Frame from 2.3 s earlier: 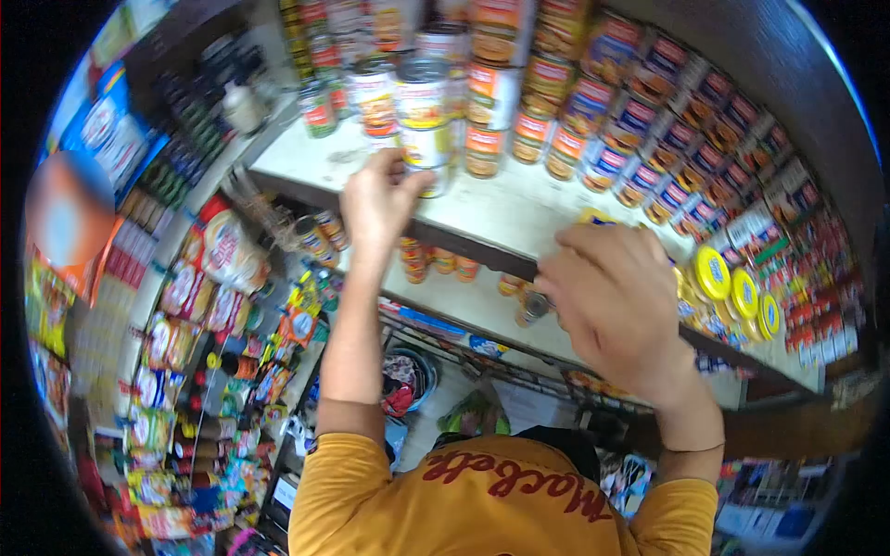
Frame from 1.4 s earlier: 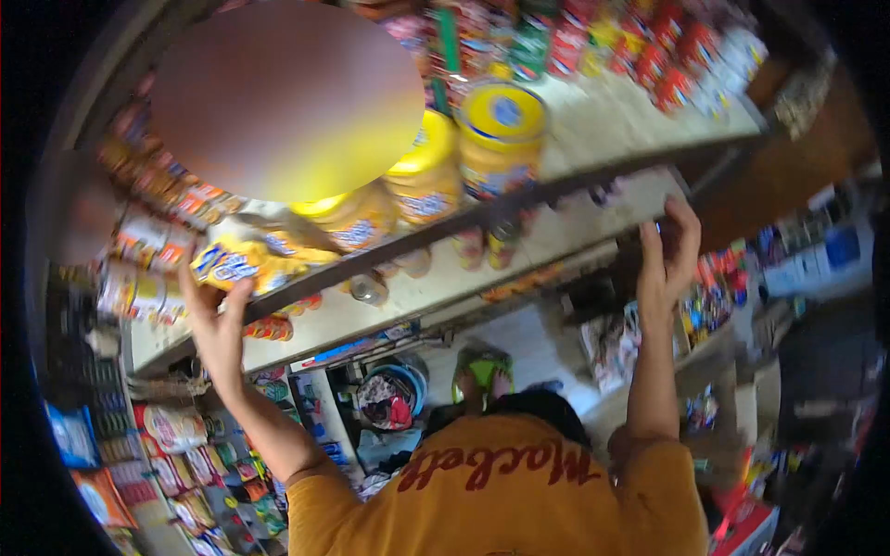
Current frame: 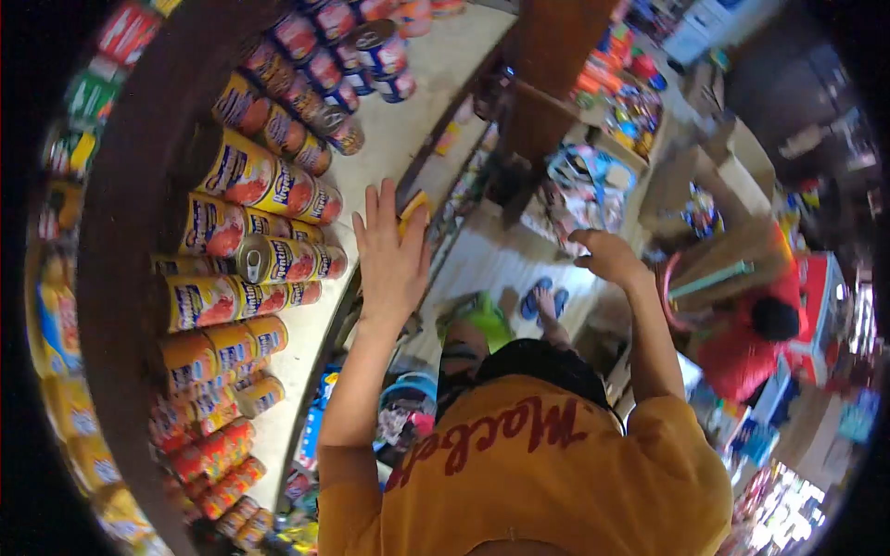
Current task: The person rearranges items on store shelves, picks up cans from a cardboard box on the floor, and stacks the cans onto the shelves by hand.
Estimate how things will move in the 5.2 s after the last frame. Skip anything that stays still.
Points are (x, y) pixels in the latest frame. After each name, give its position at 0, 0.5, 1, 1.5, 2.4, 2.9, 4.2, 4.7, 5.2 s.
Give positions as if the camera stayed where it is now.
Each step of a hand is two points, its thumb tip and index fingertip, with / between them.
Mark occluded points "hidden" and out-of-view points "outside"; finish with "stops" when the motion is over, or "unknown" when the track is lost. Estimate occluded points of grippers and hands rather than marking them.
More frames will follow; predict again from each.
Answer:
left hand: (420, 245)/(418, 205) (426, 199)/(399, 188) (439, 212)/(392, 180) (446, 264)/(409, 221) (507, 383)/(483, 379) (523, 383)/(500, 377) (193, 229)/(69, 214) (179, 238)/(72, 203) outside/(110, 56)
right hand: (578, 264)/(572, 241) (574, 237)/(561, 227) (237, 211)/(80, 201) (135, 248)/(70, 177) (118, 246)/(83, 162) (132, 203)/(87, 162) (146, 187)/(62, 187) (151, 178)/(66, 170) unknown

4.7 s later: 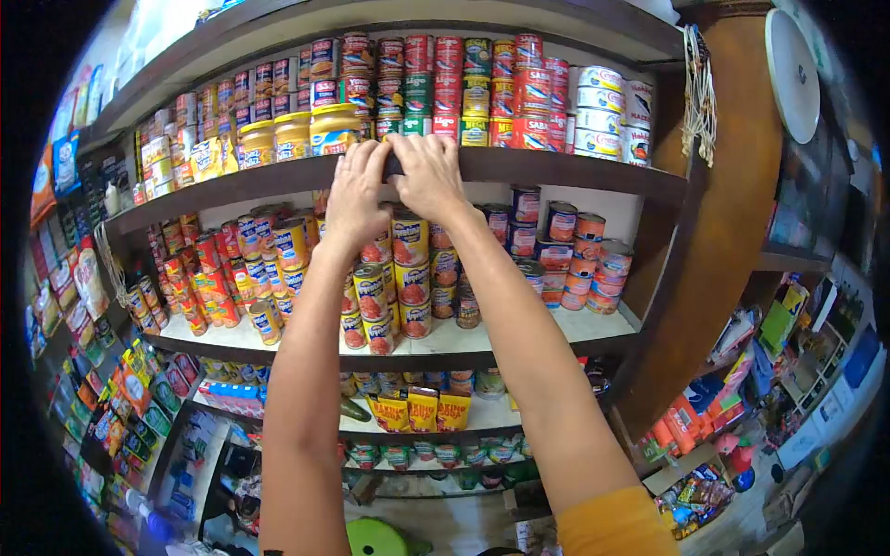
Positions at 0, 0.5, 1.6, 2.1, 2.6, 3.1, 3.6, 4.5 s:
stack of Hokkaido mackerel cans: (637, 124) (637, 124) (639, 125) (636, 126) (637, 125) (634, 125) (635, 124) (662, 117)
left hand: (380, 198)/(386, 144) (467, 153)/(428, 134) (585, 166)/(561, 155) (582, 169)/(560, 158) (581, 169)/(560, 158) (583, 166)/(564, 156) (583, 167)/(562, 157) (615, 158)/(589, 152)
right hand: (397, 177)/(393, 137) (516, 126)/(557, 97) (627, 159)/(625, 155) (633, 166)/(631, 163) (625, 131)/(643, 127) (628, 128)/(634, 124) (630, 129)/(639, 127) (615, 160)/(610, 148)

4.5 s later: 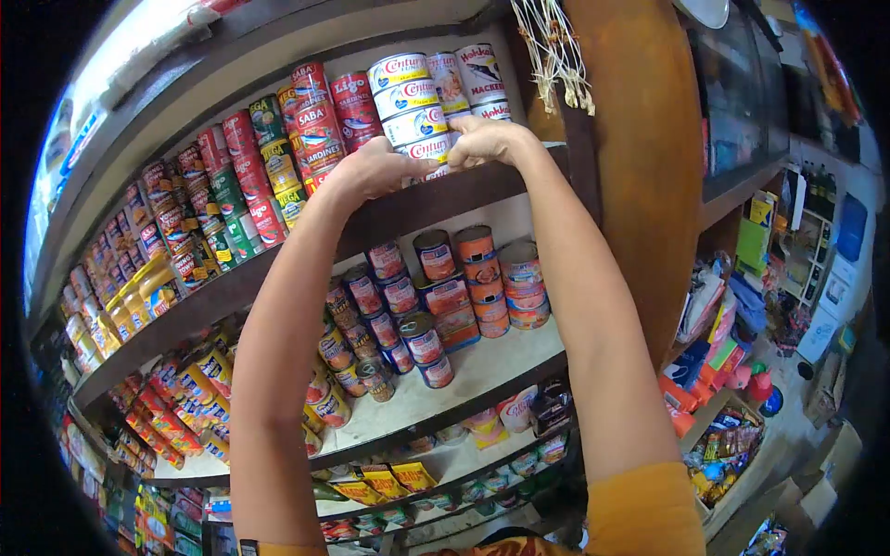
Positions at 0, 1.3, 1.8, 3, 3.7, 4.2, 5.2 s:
stack of white Century tuna cans: (412, 114) (460, 104) (459, 104) stops
left hand: (436, 171)/(410, 174) (489, 162)/(458, 146) (487, 162)/(449, 137) (379, 137)/(356, 111) (349, 206)/(332, 188) (364, 216)/(341, 189) (362, 193)/(338, 176)
right hand: (448, 168)/(443, 152) (488, 150)/(477, 123) (488, 150)/(479, 125) (502, 120)/(506, 71) (343, 184)/(345, 147) (336, 184)/(328, 154) (352, 178)/(359, 164)

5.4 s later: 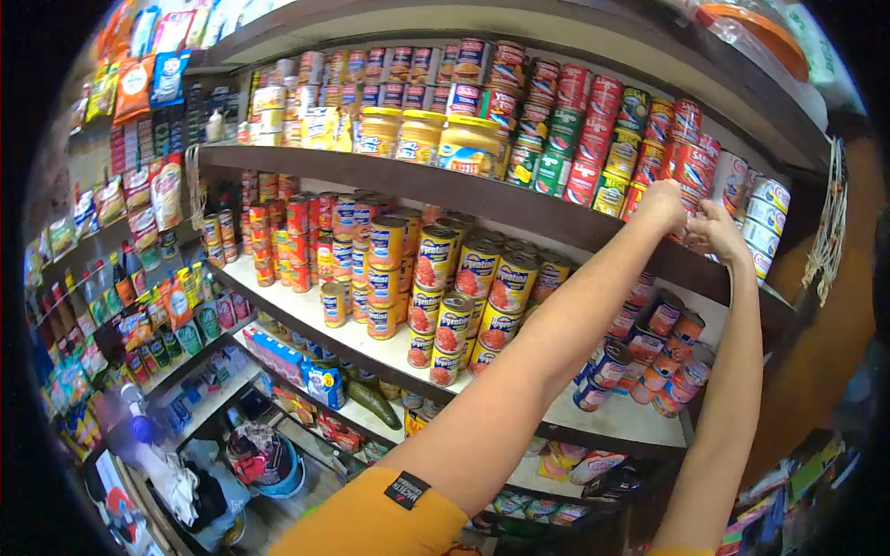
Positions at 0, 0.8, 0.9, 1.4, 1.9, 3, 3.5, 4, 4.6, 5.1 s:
left hand: (682, 237)/(667, 205) (687, 232)/(671, 202) (687, 229)/(672, 202) (691, 224)/(674, 171) (689, 273)/(687, 230) unknown
right hand: (686, 222)/(692, 216) (683, 220)/(688, 212) (683, 219)/(687, 216) (702, 208)/(719, 193) (669, 508)/(677, 497) unknown

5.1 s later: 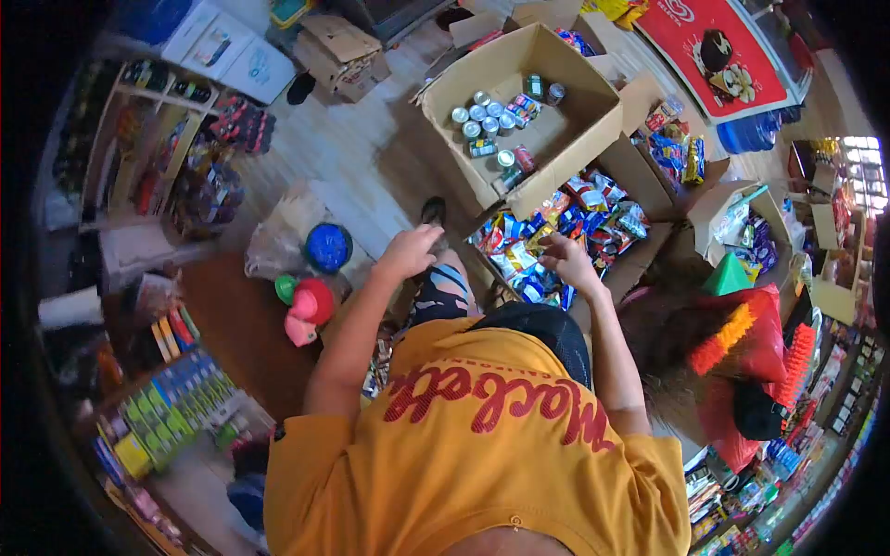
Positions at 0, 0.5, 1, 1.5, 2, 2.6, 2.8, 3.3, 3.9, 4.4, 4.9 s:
blue and green 555 tuna can: (516, 115) (516, 115) (516, 115) (519, 116) (474, 70) (442, 89) (447, 93) (413, 120) stops
blue 555 tuna adobo can: (527, 106) (527, 106) (527, 106) (536, 107) (495, 74) (466, 89) (471, 94) (449, 131) (443, 107) stops
blue 555 tuna adobo can: (555, 93) (555, 93) (555, 93) (555, 93) (555, 93) (548, 98) (538, 94) (436, 115) stops
left hand: (431, 258)/(440, 231) (464, 127)/(475, 110) (470, 116)/(472, 108) (474, 114)/(476, 105) (462, 56)/(490, 65) (424, 79)/(468, 82) (441, 78)/(471, 86) (414, 106)/(446, 112) (393, 119)/(441, 110) stops
right hand: (543, 261)/(541, 244) (501, 132)/(500, 127) (518, 121)/(516, 107) (521, 125)/(526, 108) (484, 75)/(491, 53) (546, 103)/(555, 89) (543, 96)/(548, 86) (441, 102)/(443, 96) (502, 124)/(510, 110) (512, 130)/(520, 119) (486, 133)/(486, 99)

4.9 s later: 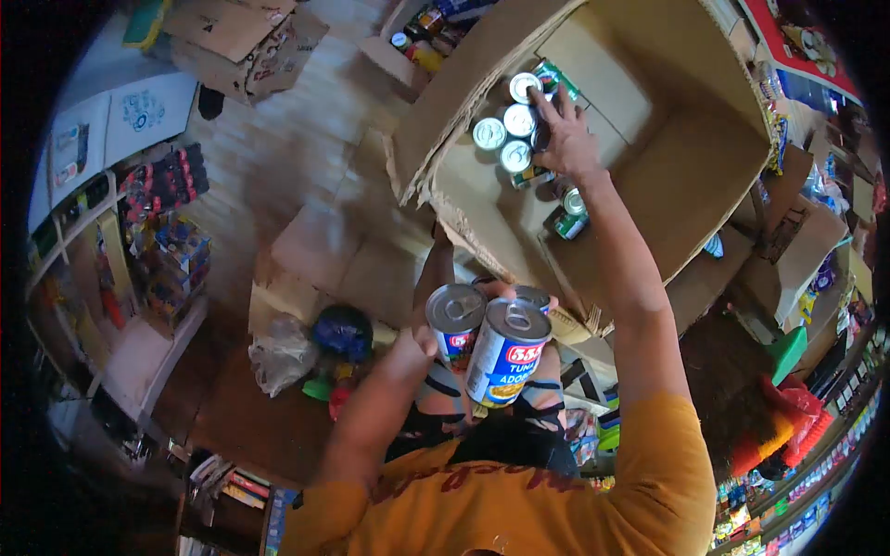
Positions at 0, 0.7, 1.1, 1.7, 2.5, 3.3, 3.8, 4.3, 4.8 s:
blue and green 555 tuna can: (456, 322) (441, 322) (430, 317) (435, 313) (468, 381) outside outside (689, 544) (703, 535)
blue 555 tuna adobo can: (531, 306) (517, 302) (503, 296) (509, 290) (569, 404) outside (676, 537) (688, 533) (696, 529)
blue 555 tuna adobo can: (508, 353) (492, 350) (484, 346) (489, 343) (520, 412) outside (680, 549) (696, 538) (706, 531)
bunch of three blue 555 tuna cans: (547, 129) (551, 131) (552, 135) (553, 136) (617, 147) (683, 500) (693, 519) (683, 516) (677, 516)
left hand: (414, 346)/(510, 292) (410, 348)/(483, 248) (393, 343)/(493, 284) (397, 331)/(488, 275) (434, 401)/(530, 349) outside/(651, 553) outside/(684, 532) unknown
right hand: (541, 161)/(534, 93) (552, 163)/(542, 113) (549, 169)/(537, 122) (542, 168)/(542, 125) (631, 147)/(631, 132) (685, 523)/(691, 489) (689, 533)/(705, 509) (675, 533)/(691, 509) (667, 532)/(685, 513)

